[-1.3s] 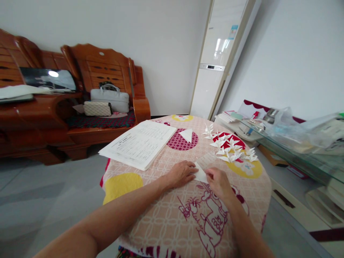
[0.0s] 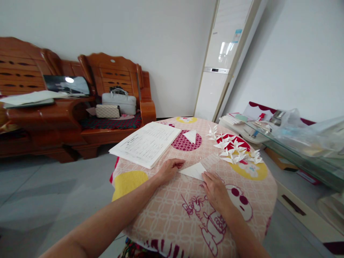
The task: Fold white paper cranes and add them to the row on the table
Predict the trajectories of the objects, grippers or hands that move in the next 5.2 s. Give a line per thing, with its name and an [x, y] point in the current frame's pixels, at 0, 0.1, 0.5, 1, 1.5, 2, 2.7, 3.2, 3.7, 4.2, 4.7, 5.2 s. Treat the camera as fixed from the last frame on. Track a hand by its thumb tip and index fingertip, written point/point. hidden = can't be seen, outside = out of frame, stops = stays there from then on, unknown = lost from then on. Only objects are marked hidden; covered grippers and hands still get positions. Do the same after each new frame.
white square of printed paper: [196, 172] [195, 171] [196, 166] [200, 170] [195, 173] [194, 180] [197, 185] [196, 177] stops
left hand: [175, 170]/[186, 163] [177, 169]/[186, 163] [180, 166]/[185, 162] [188, 174]/[195, 161] [191, 174]/[191, 171] [188, 177]/[193, 178] [190, 189]/[197, 184] [189, 185]/[189, 187] [186, 175]/[189, 170] [185, 175]/[188, 172] [186, 174]/[188, 171] [185, 174]/[191, 170]
right hand: [205, 182]/[200, 175] [202, 181]/[198, 177] [209, 174]/[203, 171] [206, 172]/[204, 172] [203, 175]/[198, 171] [208, 180]/[200, 159] [207, 189]/[200, 191] [205, 186]/[205, 192] [204, 179]/[200, 170] [204, 178]/[200, 175] stops

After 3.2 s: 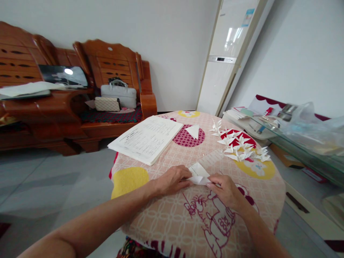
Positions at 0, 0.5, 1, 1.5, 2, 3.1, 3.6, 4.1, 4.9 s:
left hand: [191, 183]/[191, 185] [188, 172]/[191, 167] [187, 172]/[190, 169] [187, 171]/[190, 168] [187, 171]/[194, 167] [196, 176]/[201, 175] [196, 176]/[201, 174] [197, 177]/[201, 176] [182, 178]/[192, 169]
right hand: [209, 184]/[208, 190] [207, 176]/[203, 167] [207, 176]/[202, 172] [207, 175]/[202, 171] [207, 175]/[202, 171] [206, 178]/[202, 180] [208, 183]/[206, 184] [212, 183]/[204, 182] [209, 187]/[200, 181]

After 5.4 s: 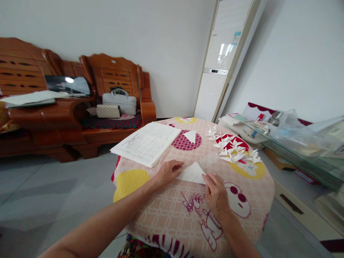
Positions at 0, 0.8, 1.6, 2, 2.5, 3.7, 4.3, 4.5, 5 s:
white square of printed paper: [193, 174] [197, 175] [200, 167] [200, 173] [202, 173] [199, 176] stops
left hand: [180, 171]/[184, 165] [186, 182]/[192, 181] [184, 164]/[182, 167] [187, 161]/[184, 164] [181, 179]/[194, 161] [191, 185]/[197, 185] [188, 171]/[185, 176] stops
right hand: [209, 185]/[201, 175] [212, 186]/[206, 183] [211, 180]/[211, 180] [216, 177]/[214, 176] [211, 179]/[214, 177] [211, 187]/[204, 185] [210, 175]/[211, 181] stops

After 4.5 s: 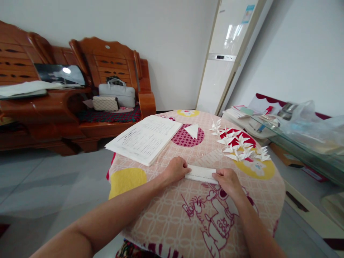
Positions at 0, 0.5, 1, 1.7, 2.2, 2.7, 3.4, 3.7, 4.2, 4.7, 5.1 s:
left hand: [188, 170]/[187, 173] [188, 170]/[185, 174] [188, 170]/[185, 175] [188, 169]/[185, 175] [187, 169]/[185, 174] [187, 169]/[191, 163] [190, 180]/[201, 181] [192, 182]/[200, 182] stops
right hand: [214, 174]/[216, 181] [214, 174]/[215, 180] [214, 174]/[215, 180] [214, 174]/[214, 179] [214, 174]/[215, 179] [214, 174]/[215, 180] [214, 173]/[215, 179] [214, 173]/[215, 179] [217, 171]/[216, 174] [205, 180]/[204, 182] [223, 184]/[220, 187]

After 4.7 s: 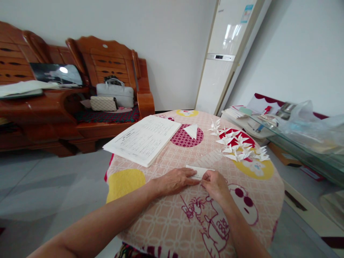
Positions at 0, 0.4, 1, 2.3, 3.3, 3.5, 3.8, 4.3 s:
white square of printed paper: [200, 173] [202, 175] [200, 174] [202, 178] [200, 186] [199, 185] [200, 178] [200, 178]
left hand: [190, 184]/[201, 184] [190, 184]/[200, 183] [187, 184]/[195, 184] [194, 178]/[202, 163] [187, 189]/[200, 188] [186, 193]/[197, 190] [190, 181]/[192, 184] [189, 171]/[188, 169]
right hand: [204, 181]/[203, 183] [222, 185]/[220, 187] [209, 185]/[200, 181] [215, 183]/[210, 171] [215, 192]/[204, 188] [215, 202]/[201, 192] [210, 190]/[206, 186] [213, 179]/[215, 188]

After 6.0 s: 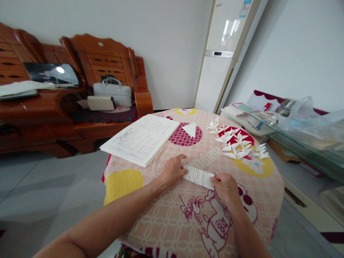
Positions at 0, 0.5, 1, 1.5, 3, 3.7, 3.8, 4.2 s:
left hand: [185, 170]/[187, 158] [185, 170]/[187, 158] [184, 169]/[191, 161] [191, 181]/[200, 180] [191, 187]/[201, 184] [184, 186]/[193, 187] [182, 185]/[190, 186] [174, 179]/[180, 183]
right hand: [213, 178]/[213, 186] [213, 178]/[214, 186] [213, 178]/[215, 186] [213, 177]/[214, 184] [216, 188]/[215, 191] [210, 189]/[199, 181] stops

